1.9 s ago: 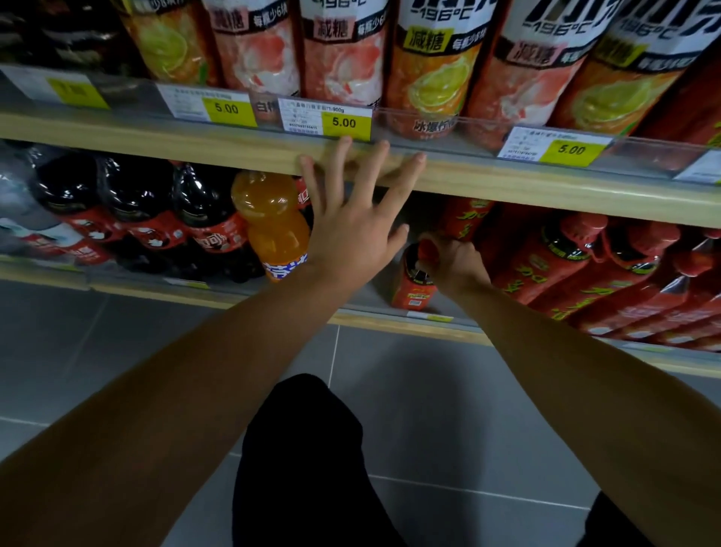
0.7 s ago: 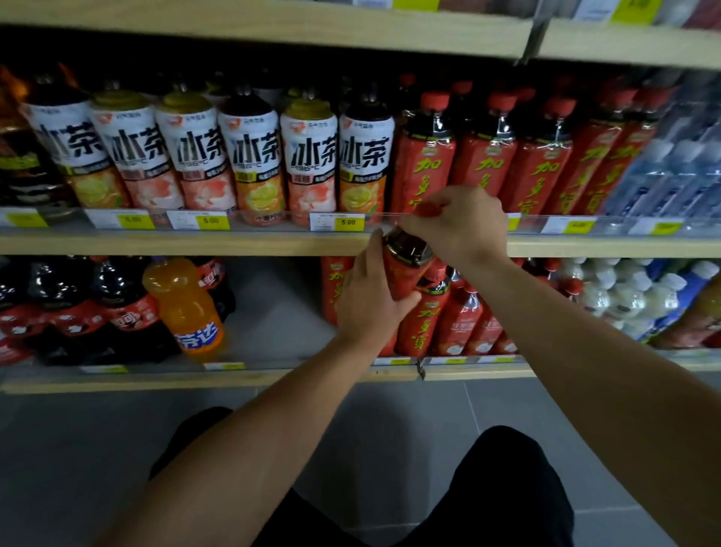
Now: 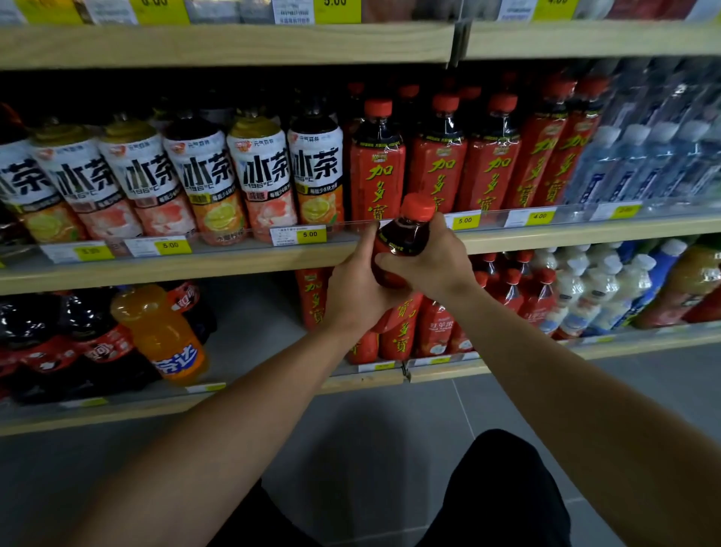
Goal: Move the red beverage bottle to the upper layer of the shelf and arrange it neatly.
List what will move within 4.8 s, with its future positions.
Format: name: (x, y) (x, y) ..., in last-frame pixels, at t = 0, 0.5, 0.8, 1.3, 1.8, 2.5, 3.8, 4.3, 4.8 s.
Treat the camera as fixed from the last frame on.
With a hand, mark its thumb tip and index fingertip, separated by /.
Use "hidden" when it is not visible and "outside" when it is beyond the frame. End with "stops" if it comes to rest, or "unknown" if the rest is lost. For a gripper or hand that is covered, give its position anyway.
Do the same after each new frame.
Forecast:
red herbal tea bottle: (402, 246) (421, 219) (413, 177) (399, 167) (385, 167) (386, 155) (371, 165) (375, 171) (375, 171)
left hand: (420, 283)/(383, 220) (339, 278)/(328, 223) (332, 287)/(328, 235) (331, 293)/(328, 242) (332, 292)/(328, 240) (330, 298)/(329, 240) (327, 301)/(331, 240) (326, 302)/(330, 240) (326, 302)/(319, 252)
right hand: (375, 259)/(410, 225) (396, 211)/(446, 185) (388, 170)/(444, 139) (373, 155)/(432, 118) (352, 167)/(417, 117) (357, 170)/(417, 106) (343, 170)/(395, 118) (361, 192)/(395, 133) (372, 264)/(383, 220)

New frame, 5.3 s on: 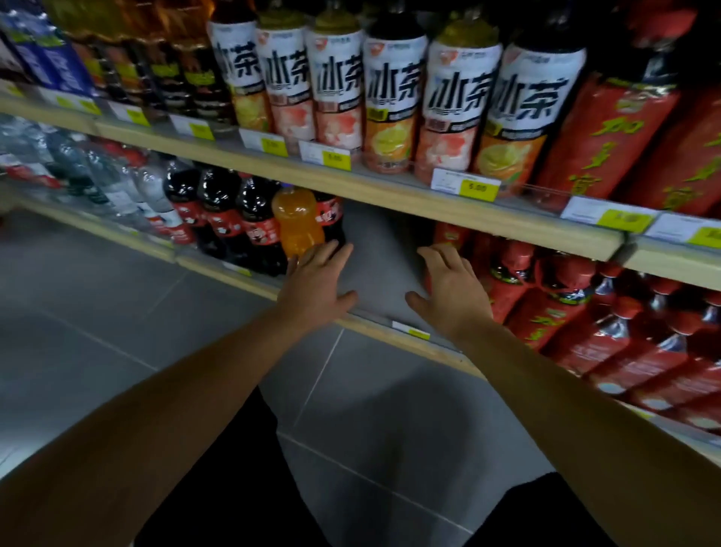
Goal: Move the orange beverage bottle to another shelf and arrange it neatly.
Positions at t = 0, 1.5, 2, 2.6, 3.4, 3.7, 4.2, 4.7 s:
orange Fanta bottle with blue cap: (299, 222) (290, 242) (333, 275) (360, 294) (362, 291) (362, 289) (359, 287) (368, 273)
left hand: (357, 293)/(347, 244) (292, 264)/(283, 210) (344, 305)/(349, 248) (361, 324)/(376, 282) (363, 318)/(383, 280) (350, 315)/(377, 272) (351, 314)/(376, 271) (364, 303)/(374, 253)
right hand: (410, 292)/(423, 247) (301, 249)/(306, 208) (366, 288)/(369, 271) (402, 329)/(407, 312) (368, 320)/(400, 281) (371, 320)/(404, 282) (370, 312)/(392, 275) (370, 282)/(432, 279)

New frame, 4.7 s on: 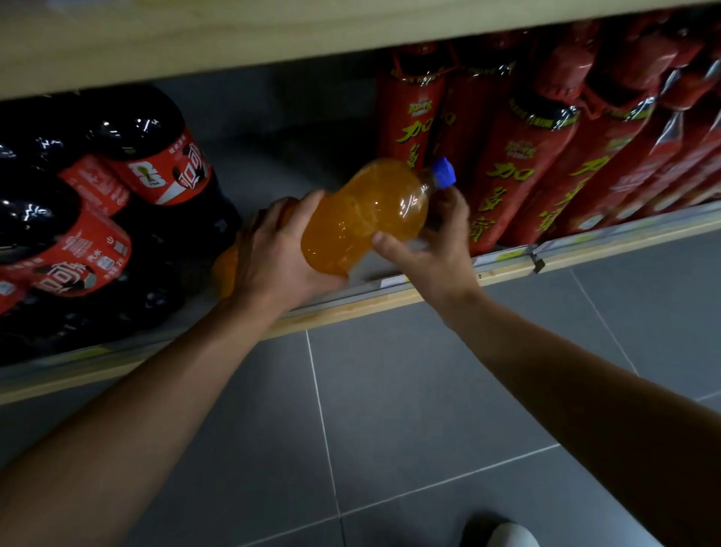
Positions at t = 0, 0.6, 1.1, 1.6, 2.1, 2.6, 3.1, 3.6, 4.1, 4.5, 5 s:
orange Fanta bottle with blue cap: (335, 229) (358, 241) (407, 263) hidden hidden hidden hidden hidden hidden hidden outside
left hand: (350, 279)/(319, 192) (364, 304)/(333, 200) (410, 324)/(408, 223) unknown
right hand: (365, 238)/(434, 184) (379, 226)/(421, 185) (449, 238)/(476, 224) unknown

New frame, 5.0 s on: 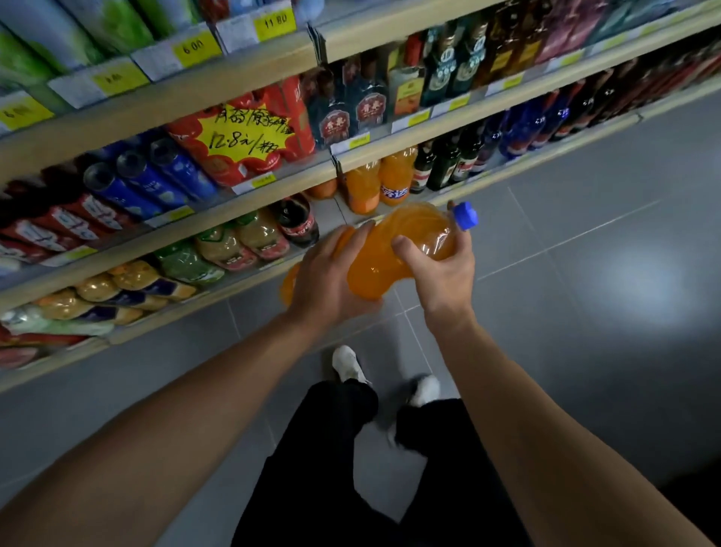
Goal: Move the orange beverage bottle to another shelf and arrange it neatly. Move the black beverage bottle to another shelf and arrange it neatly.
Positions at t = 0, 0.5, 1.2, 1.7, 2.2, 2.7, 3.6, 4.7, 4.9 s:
orange Fanta bottle with blue cap: (377, 257) (374, 220) (352, 202) (341, 200) (336, 208) (336, 205) (334, 200) stops
left hand: (383, 298)/(367, 222) (383, 246)/(361, 202) (362, 220)/(337, 192) (357, 220)/(328, 193) (341, 217)/(320, 189) (346, 206)/(319, 180) (340, 197)/(318, 172) (302, 223)/(292, 208) (278, 241)/(265, 227)
right hand: (392, 242)/(424, 221) (377, 212)/(395, 190) (344, 205)/(362, 179) (331, 204)/(349, 175) (349, 203)/(341, 182) (353, 210)/(342, 184) (352, 193)/(345, 178) (330, 213)/(321, 202) (297, 226)/(287, 199)

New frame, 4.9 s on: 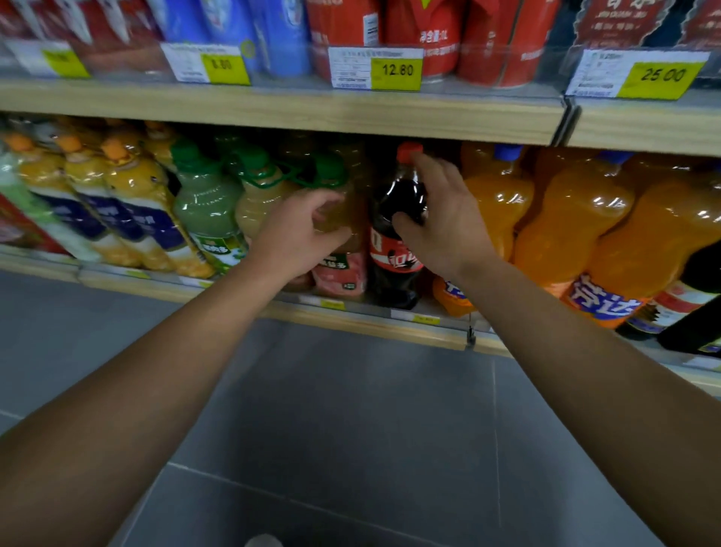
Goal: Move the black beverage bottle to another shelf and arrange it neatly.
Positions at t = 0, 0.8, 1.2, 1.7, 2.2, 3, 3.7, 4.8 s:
black cola bottle with red cap: (398, 231) (411, 259) (442, 303) (459, 329) (455, 338) (464, 422) (470, 416) (446, 371)
left hand: (349, 231)/(345, 198) (413, 311)/(407, 215) (436, 342)/(447, 244) (455, 354)/(464, 288) (434, 358)/(463, 294) (450, 471)/(467, 378) (471, 457)/(472, 377) outside/(382, 241)
right hand: (401, 218)/(414, 159) (444, 244)/(448, 212) (485, 334)/(489, 313) (468, 360)/(498, 307) (485, 400)/(516, 349) (531, 470)/(536, 419) (525, 423)/(546, 416) (588, 279)/(710, 328)

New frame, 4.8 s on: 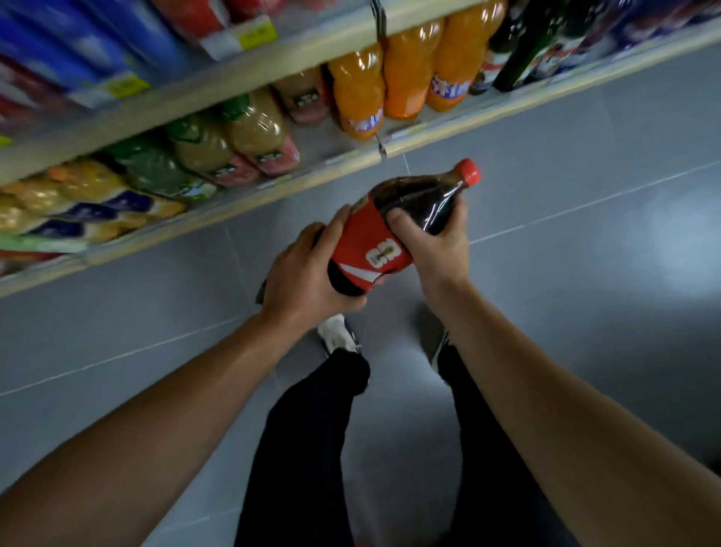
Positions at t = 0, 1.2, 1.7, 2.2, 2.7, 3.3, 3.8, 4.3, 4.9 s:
black cola bottle with red cap: (372, 237) outside outside outside outside outside outside outside outside
left hand: (365, 296)/(338, 209) outside outside outside outside outside outside outside outside
right hand: (388, 218)/(425, 196) outside outside outside outside outside outside outside outside

